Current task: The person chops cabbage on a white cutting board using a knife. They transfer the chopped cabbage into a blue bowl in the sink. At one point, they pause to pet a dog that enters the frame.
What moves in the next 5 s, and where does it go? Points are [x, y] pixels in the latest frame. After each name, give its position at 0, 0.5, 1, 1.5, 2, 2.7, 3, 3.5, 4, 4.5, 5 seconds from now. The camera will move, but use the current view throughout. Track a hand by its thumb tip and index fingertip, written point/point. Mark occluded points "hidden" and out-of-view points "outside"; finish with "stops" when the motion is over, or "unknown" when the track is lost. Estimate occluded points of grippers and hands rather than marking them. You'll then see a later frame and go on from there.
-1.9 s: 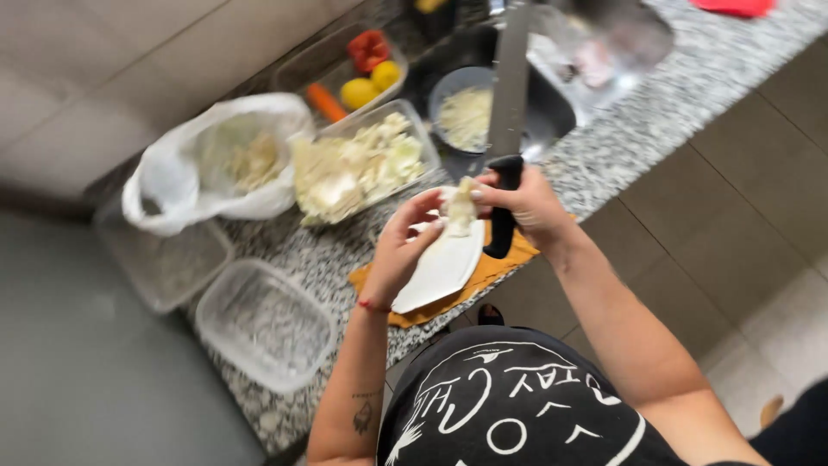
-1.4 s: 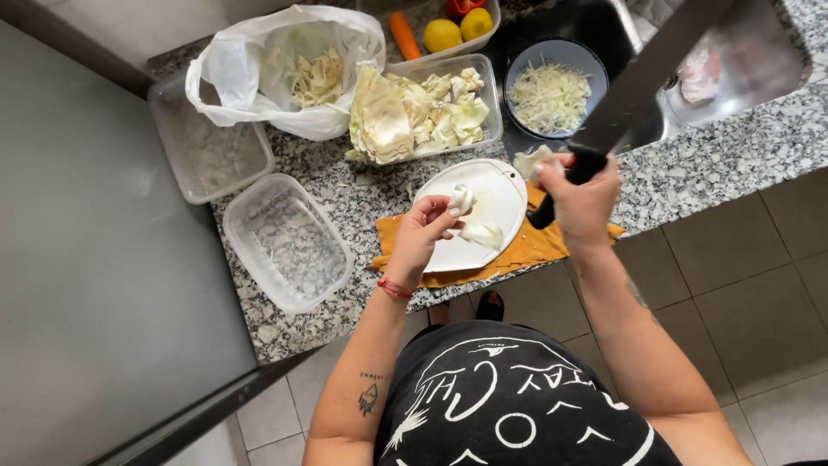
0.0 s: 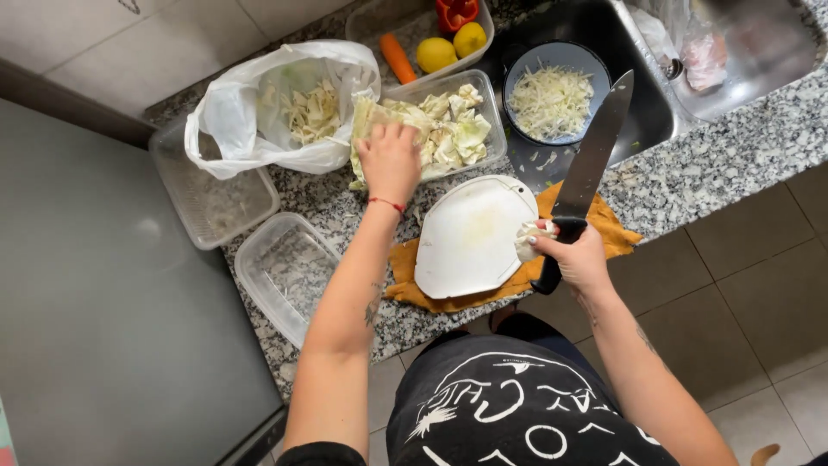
large black-handled knife: [585, 175] [578, 123] [575, 111] [542, 108] [538, 142] [544, 143] [508, 149] [526, 231] [524, 267] [521, 274] [525, 263]
bunch of cabbage leaf pieces: [533, 239] [541, 199] [538, 190] [505, 208] [515, 212] [509, 212] [487, 208] [495, 206] stops
pale cabbage chunk: hidden hidden hidden hidden hidden [428, 102] [422, 188] [454, 249] [482, 266] stops
left hand: [415, 150]/[416, 138] [406, 123]/[410, 127] [414, 110]/[404, 99] [490, 193]/[481, 181] [465, 182]/[483, 176] [418, 139]/[406, 100] [430, 196]/[421, 174] [458, 242]/[447, 230] [460, 268]/[468, 255] [471, 266]/[471, 251] [471, 265]/[468, 254]
right hand: [523, 240]/[551, 234] [541, 196]/[563, 181] [542, 188]/[566, 172] [505, 216]/[519, 180] [511, 220]/[530, 196] [509, 215]/[532, 195] [494, 212]/[515, 198] [545, 267]/[548, 276] [560, 304]/[562, 299] [548, 298]/[553, 295] [557, 291]/[568, 290]

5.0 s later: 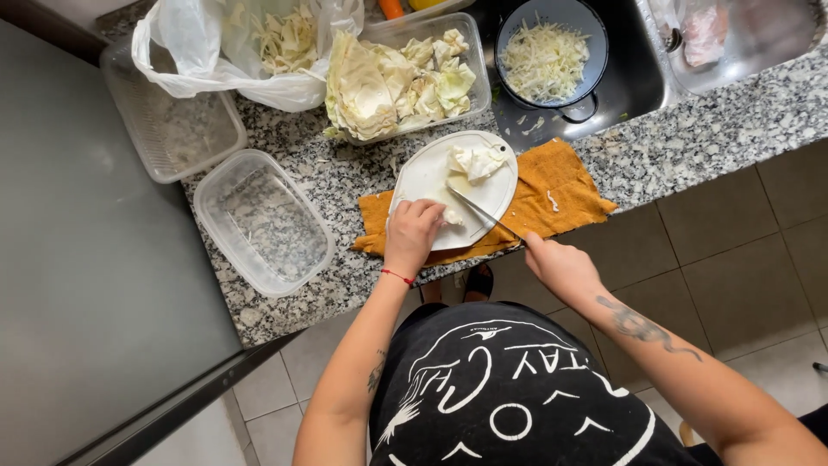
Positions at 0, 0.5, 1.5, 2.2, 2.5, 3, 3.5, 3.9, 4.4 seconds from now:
large black-handled knife: [498, 223] [504, 226] [532, 198] [567, 191] [568, 197] [529, 215] [508, 227] [491, 222] [529, 216]
pale cabbage chunk: [450, 216] [458, 198] hidden [455, 203] [455, 203] [455, 203] [479, 195] stops
left hand: [444, 221]/[442, 209] [452, 209]/[451, 206] [472, 200]/[461, 186] [376, 82]/[359, 60] [472, 168]/[479, 163] [448, 195]/[442, 179] [466, 210]/[459, 202] [467, 213]/[460, 202] [473, 210]/[469, 192]
right hand: [526, 253]/[538, 253] [533, 262]/[545, 262] [554, 244]/[565, 242] [575, 243]/[584, 244] [574, 245]/[582, 245] [549, 259]/[558, 254] [539, 269]/[548, 270] [514, 259]/[520, 255] [559, 269]/[568, 262]

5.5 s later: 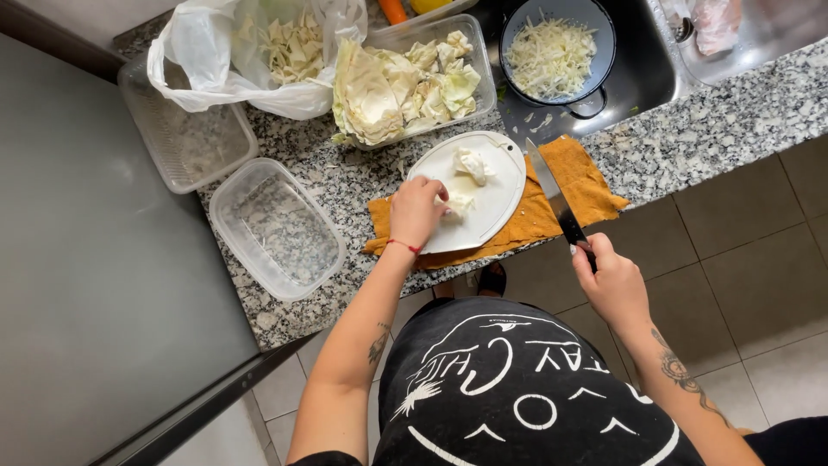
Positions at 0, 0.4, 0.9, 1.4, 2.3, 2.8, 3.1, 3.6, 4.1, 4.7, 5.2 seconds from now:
large black-handled knife: [558, 202] [574, 208] [589, 219] [586, 217] [488, 225] [506, 215] [492, 224] [494, 228] [479, 221] [541, 199] [552, 204]
left hand: [445, 210]/[442, 198] [460, 198]/[459, 186] [451, 184]/[460, 170] [446, 191]/[455, 162] [443, 160]/[442, 140] [448, 200]/[445, 195] [460, 218]/[458, 214] [453, 220]/[456, 218] [454, 222]/[454, 219] [453, 183]/[453, 186] [437, 233]/[435, 215]
right hand: [575, 253]/[583, 252] [585, 258]/[594, 257] [597, 270]/[605, 268] [592, 269]/[601, 268] [515, 249]/[523, 247] [541, 256]/[553, 258] [524, 258]/[534, 260] [527, 252]/[534, 250] [515, 247]/[520, 243] [573, 245]/[585, 245] [578, 249]/[589, 250]

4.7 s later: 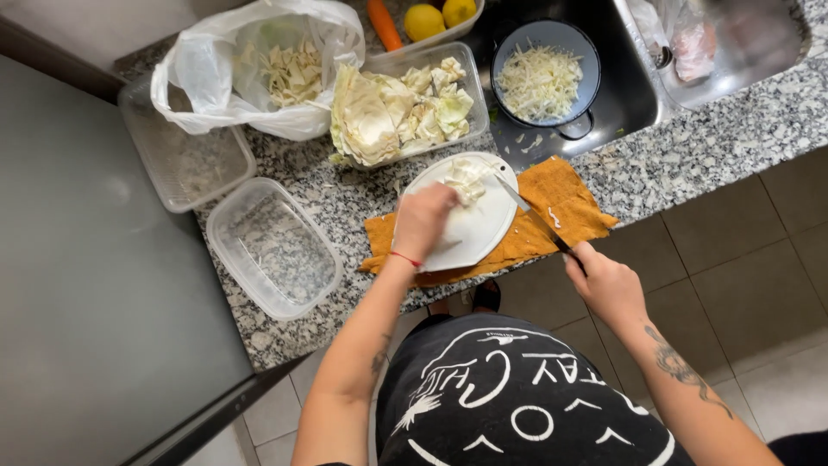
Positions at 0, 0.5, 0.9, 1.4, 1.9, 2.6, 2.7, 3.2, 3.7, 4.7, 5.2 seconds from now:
large black-handled knife: [536, 217] [546, 222] [548, 226] [548, 231] [539, 233] [531, 239] [527, 243] [510, 249] [499, 250] [520, 220] [535, 221]
left hand: [450, 202]/[450, 205] [434, 251]/[432, 233] [457, 211]/[442, 178] [457, 228]/[458, 198] [454, 217]/[458, 193] [446, 234]/[458, 235] [452, 237]/[459, 237] [462, 236]/[466, 230] [454, 235]/[462, 235] [463, 217]/[462, 217] [434, 199]/[454, 195]
right hand: [567, 262]/[579, 262] [573, 266]/[583, 267] [575, 274]/[585, 274] [573, 281]/[583, 281] [565, 282]/[574, 281] [560, 285]/[570, 286] [556, 286]/[565, 285] [538, 282]/[547, 281] [532, 279]/[538, 278] [547, 264]/[560, 265] [559, 268]/[571, 267]

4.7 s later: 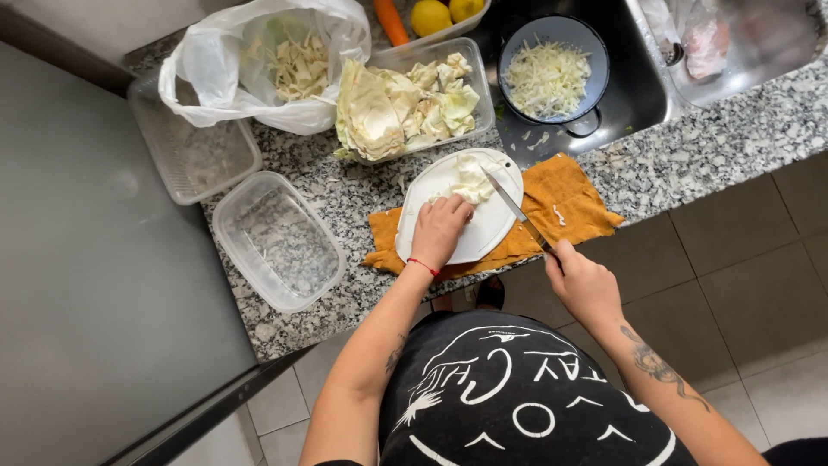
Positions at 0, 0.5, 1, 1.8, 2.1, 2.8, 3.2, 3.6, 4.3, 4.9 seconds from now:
large black-handled knife: [520, 215] [535, 216] [532, 229] [530, 228] [530, 230] [541, 234] [533, 232] [536, 232] [538, 230] [511, 234]
bunch of cabbage leaf pieces: [472, 183] [472, 183] [477, 176] [470, 188] [470, 187] [471, 188] [474, 206] [468, 204] [465, 211] [467, 218]
left hand: [463, 211]/[463, 212] [434, 193]/[454, 189] [460, 210]/[467, 213] [429, 234]/[433, 225] [458, 207]/[458, 206] [454, 167]/[451, 162] [469, 200]/[467, 195] [463, 199]/[458, 187] [461, 203]/[472, 198] [460, 222]/[464, 221]
right hand: [547, 260]/[560, 260] [559, 264]/[570, 263] [558, 276]/[568, 275] [556, 275]/[566, 276] [557, 277]/[567, 277] [564, 283]/[572, 283] [556, 282]/[567, 283] [559, 283]/[568, 284] [560, 282]/[570, 282] [536, 274]/[547, 275]

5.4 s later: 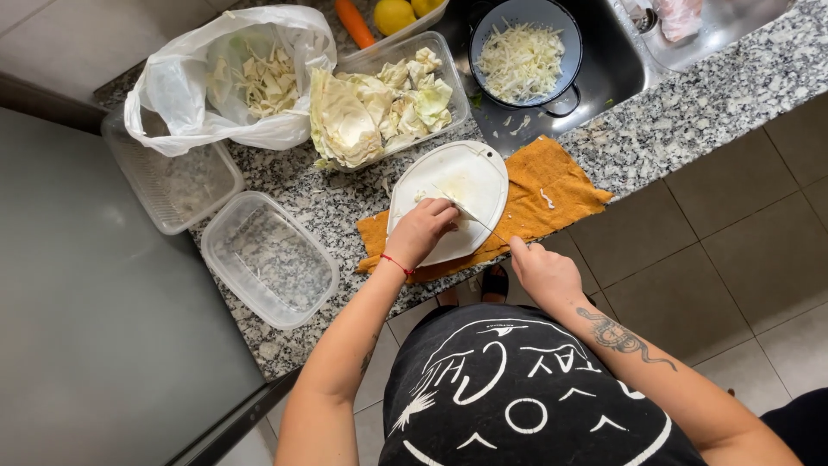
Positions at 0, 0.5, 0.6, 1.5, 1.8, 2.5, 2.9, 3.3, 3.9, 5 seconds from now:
large black-handled knife: [492, 230] [486, 225] [481, 219] [477, 221] [460, 205] [473, 214] [462, 207] [471, 215] [463, 206] [458, 211]
left hand: [455, 229]/[451, 220] [456, 225]/[451, 219] [456, 225]/[451, 219] [455, 217]/[450, 219] stops
right hand: [517, 257]/[522, 258] [513, 252]/[517, 252] [505, 246]/[512, 246] [502, 246]/[506, 244] [484, 232]/[489, 228] [497, 244]/[502, 236] [480, 234]/[486, 229] [494, 245]/[503, 237] [483, 235]/[494, 232] [474, 240]/[484, 238]

